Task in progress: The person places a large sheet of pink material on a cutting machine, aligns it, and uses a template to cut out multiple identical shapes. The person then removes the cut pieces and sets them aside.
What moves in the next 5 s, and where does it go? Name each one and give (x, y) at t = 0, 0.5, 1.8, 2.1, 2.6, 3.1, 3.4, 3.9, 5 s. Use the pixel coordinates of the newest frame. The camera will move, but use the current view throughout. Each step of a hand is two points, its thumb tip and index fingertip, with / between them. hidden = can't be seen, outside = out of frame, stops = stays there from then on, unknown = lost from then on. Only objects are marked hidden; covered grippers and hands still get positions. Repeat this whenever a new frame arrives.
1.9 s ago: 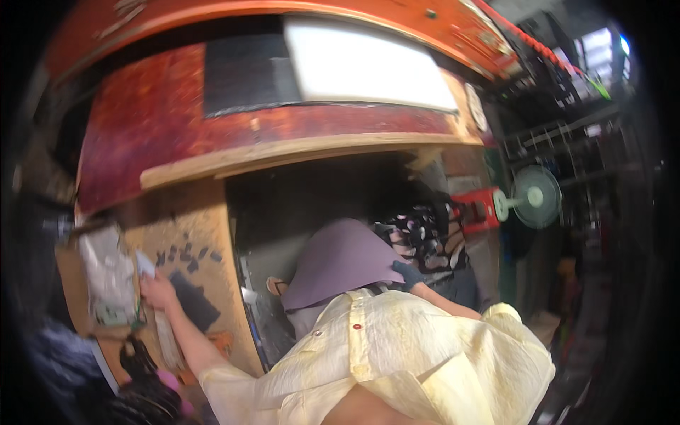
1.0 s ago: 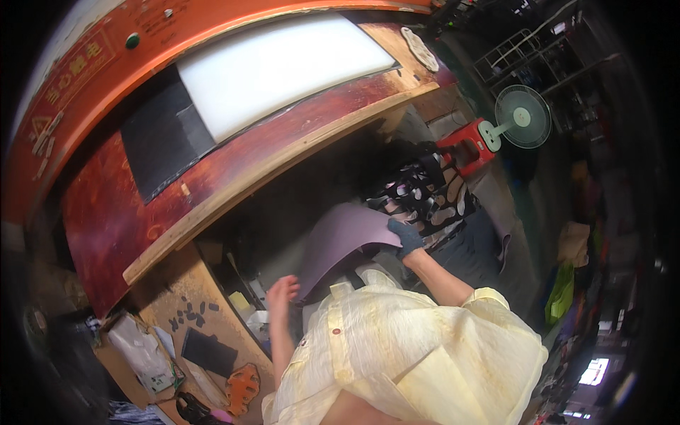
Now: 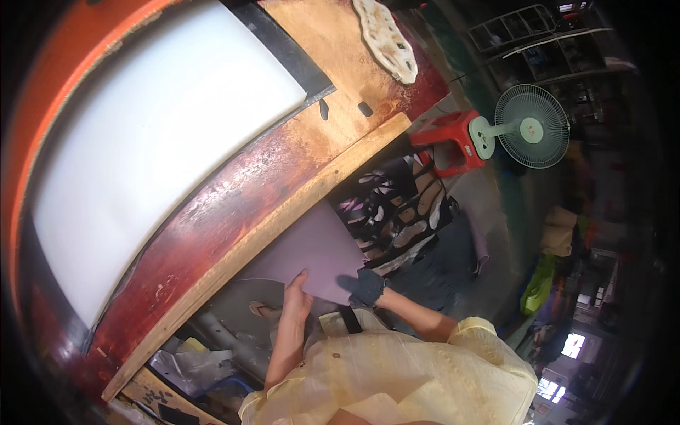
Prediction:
large pink leather sheet: (313, 250) (326, 281) (286, 319) (288, 340) (295, 336) (316, 335) (320, 332) (316, 330) (321, 339)
left hand: (304, 271)/(303, 263) (308, 297)/(304, 291) (290, 360)/(286, 346) (288, 383)/(278, 363) (298, 384)/(286, 367) (319, 383)/(307, 364) (325, 384)/(312, 365) (326, 385)/(313, 366) (325, 387)/(310, 370)
right hand: (340, 292)/(338, 284) (406, 87)/(416, 77) (347, 313)/(342, 314) (348, 298)/(338, 296) (341, 299)/(331, 296) (356, 292)/(347, 289) (360, 292)/(352, 291) (357, 295)/(352, 294) (354, 297)/(345, 293)

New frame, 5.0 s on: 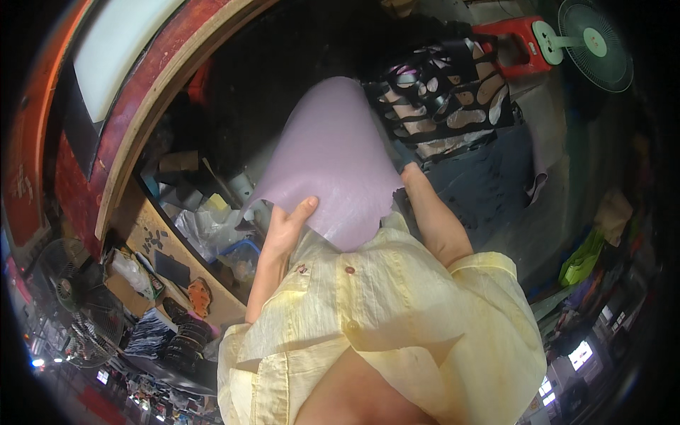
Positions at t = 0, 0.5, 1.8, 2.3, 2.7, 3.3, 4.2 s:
large pink leather sheet: (335, 159) (339, 148) (233, 36) (244, 34) (216, 32) (226, 15) (209, 3)
left hand: (315, 198)/(305, 180) (293, 209)/(288, 192) (143, 187)/(148, 176) (136, 186)/(127, 176) (142, 166)/(135, 155) (256, 34)/(264, 29) (89, 93)/(80, 113)
right hand: (387, 132)/(379, 131) (419, 99)/(407, 91) (306, 97)/(308, 102) (365, 41)/(361, 36) outside outside outside

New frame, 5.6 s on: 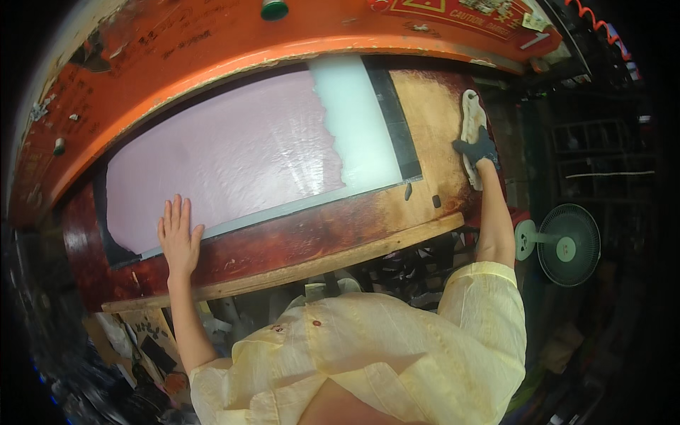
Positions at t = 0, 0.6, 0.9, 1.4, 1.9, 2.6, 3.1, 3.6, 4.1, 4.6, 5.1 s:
white-backed metal cutting die: (473, 136) (409, 204) (398, 204) (396, 204) (315, 136) (298, 120) (301, 116) (322, 108) stops
red wooden sliding table with cutting board: (282, 236) (282, 236) (282, 236) (282, 236) (282, 236) (282, 236) (270, 226) (260, 216) (249, 198) (260, 191) (263, 196)
left hand: (196, 226)/(183, 201) (196, 222)/(183, 198) (197, 220)/(185, 196) (199, 219)/(186, 196) (207, 219)/(193, 198) (224, 257)/(213, 240) (243, 269)/(240, 263) (245, 266)/(242, 264) (249, 265)/(241, 259) (246, 266)/(229, 256) (248, 262)/(227, 247)
right hand: (456, 141)/(482, 126) (450, 202)/(396, 177) (430, 203)/(386, 178) (423, 213)/(388, 181) (304, 174)/(332, 125) (339, 115)/(341, 106) (314, 159)/(321, 149) (341, 151)/(341, 141) (344, 141)/(337, 146) (345, 291)/(346, 290) (343, 303)/(342, 300)

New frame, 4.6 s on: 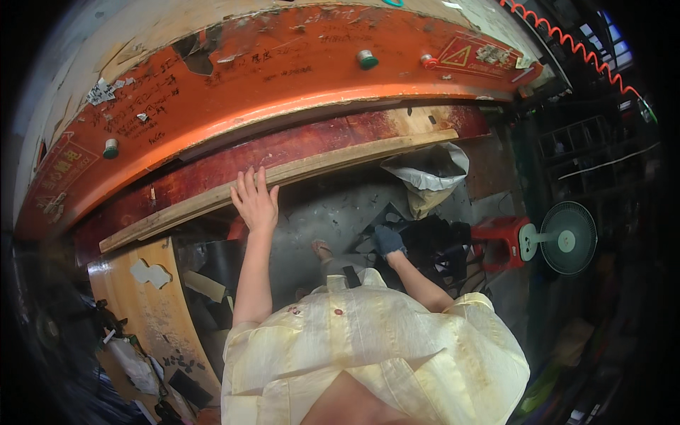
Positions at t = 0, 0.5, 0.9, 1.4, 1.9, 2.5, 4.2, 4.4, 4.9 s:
white-backed metal cutting die: (325, 82) (325, 82) (325, 82) (325, 82) (373, 150) (423, 172) (272, 226) (272, 226) hidden
red wooden sliding table with cutting board: (282, 149) (286, 142) (280, 152) (285, 231) (293, 290) (321, 286) (281, 281) (272, 260) (276, 251)
left hand: (275, 187)/(260, 167) (278, 175)/(258, 160) (278, 183)/(261, 172) (291, 249)/(285, 253) (313, 308)/(310, 304) (320, 285)/(310, 272) (297, 297)/(294, 297) (279, 288)/(271, 282) (278, 288)/(255, 279)
right hand: (374, 235)/(375, 234) (374, 250)/(373, 248) (382, 234)/(381, 232) (369, 159)/(390, 138) (345, 194)/(373, 149) (444, 172)/(413, 163) (357, 178)/(364, 176) (385, 127)/(378, 138) (383, 283)/(382, 283)

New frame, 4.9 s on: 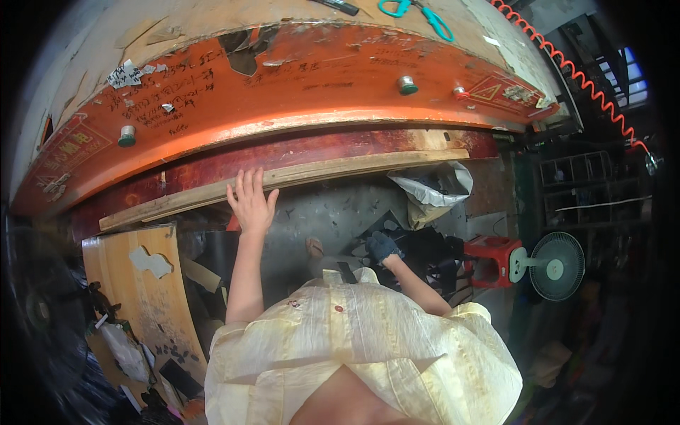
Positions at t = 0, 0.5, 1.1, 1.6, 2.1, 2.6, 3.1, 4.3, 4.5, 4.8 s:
large pink leather sheet: (279, 135) (279, 135) (279, 135) (279, 135) (279, 135) (279, 135) (270, 183) (278, 193) (269, 196) (269, 196)
white-backed metal cutting die: hidden hidden (299, 134) (309, 167) (464, 185) (479, 199) (485, 184) stops
pink perforated cut-out piece: hidden hidden hidden hidden (315, 190) (320, 190) (340, 147) (362, 123) (352, 152) (330, 177)
red wooden sliding table with cutting board: (287, 154) (284, 140) (268, 210) (274, 273) (320, 280) stops
left hand: (275, 190)/(259, 170) (275, 163)/(258, 154) (275, 220)/(269, 225) (292, 284)/(287, 288) (309, 281)/(304, 273) (329, 238)/(320, 220) (310, 215)/(299, 198) (318, 207)/(319, 211) (316, 197)/(316, 198) (308, 130)/(311, 134)
right hand: (370, 245)/(369, 245) (353, 240)/(352, 239) (308, 146)/(331, 110) (301, 178)/(325, 139) (462, 181)/(458, 169) (450, 181)/(456, 170) (374, 122)/(374, 126) (385, 75)/(389, 72) (383, 121)/(383, 125) (350, 237)/(342, 222)

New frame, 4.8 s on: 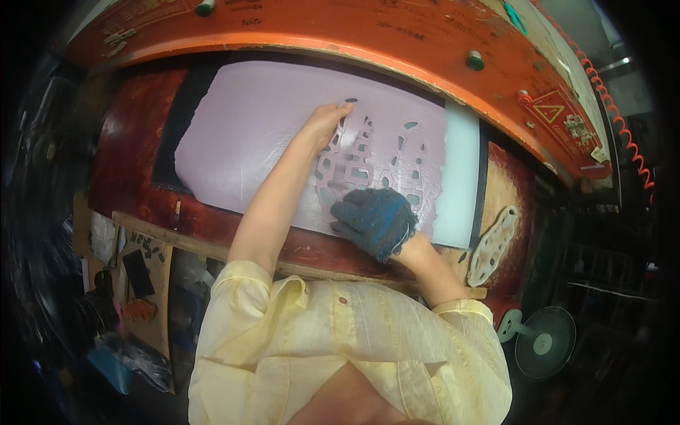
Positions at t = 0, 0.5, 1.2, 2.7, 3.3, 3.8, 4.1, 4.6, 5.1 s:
large pink leather sheet: (297, 138) (297, 138) (297, 138) (297, 138) (297, 138) (297, 138) (297, 138) (320, 144) (332, 133)
pink perforated cut-out piece: (348, 159) (391, 139) (347, 189) (287, 150) (132, 166) (126, 173) (126, 173) (135, 165) (119, 158)
left hand: (351, 103)/(355, 107) (342, 115)/(345, 115) (340, 123)/(348, 115) (259, 182)/(245, 142) (129, 178)/(152, 165) (126, 215)/(146, 211) (138, 201)/(145, 195) (133, 203)/(122, 194) (92, 178)/(90, 165)
right hand: (338, 226)/(337, 209) (478, 158)/(465, 148) (336, 148)/(341, 143) (281, 106)/(291, 92) (131, 123)/(145, 125) (184, 174)/(188, 165) (341, 203)/(347, 196) (426, 219)/(426, 212) (420, 209)/(430, 206)

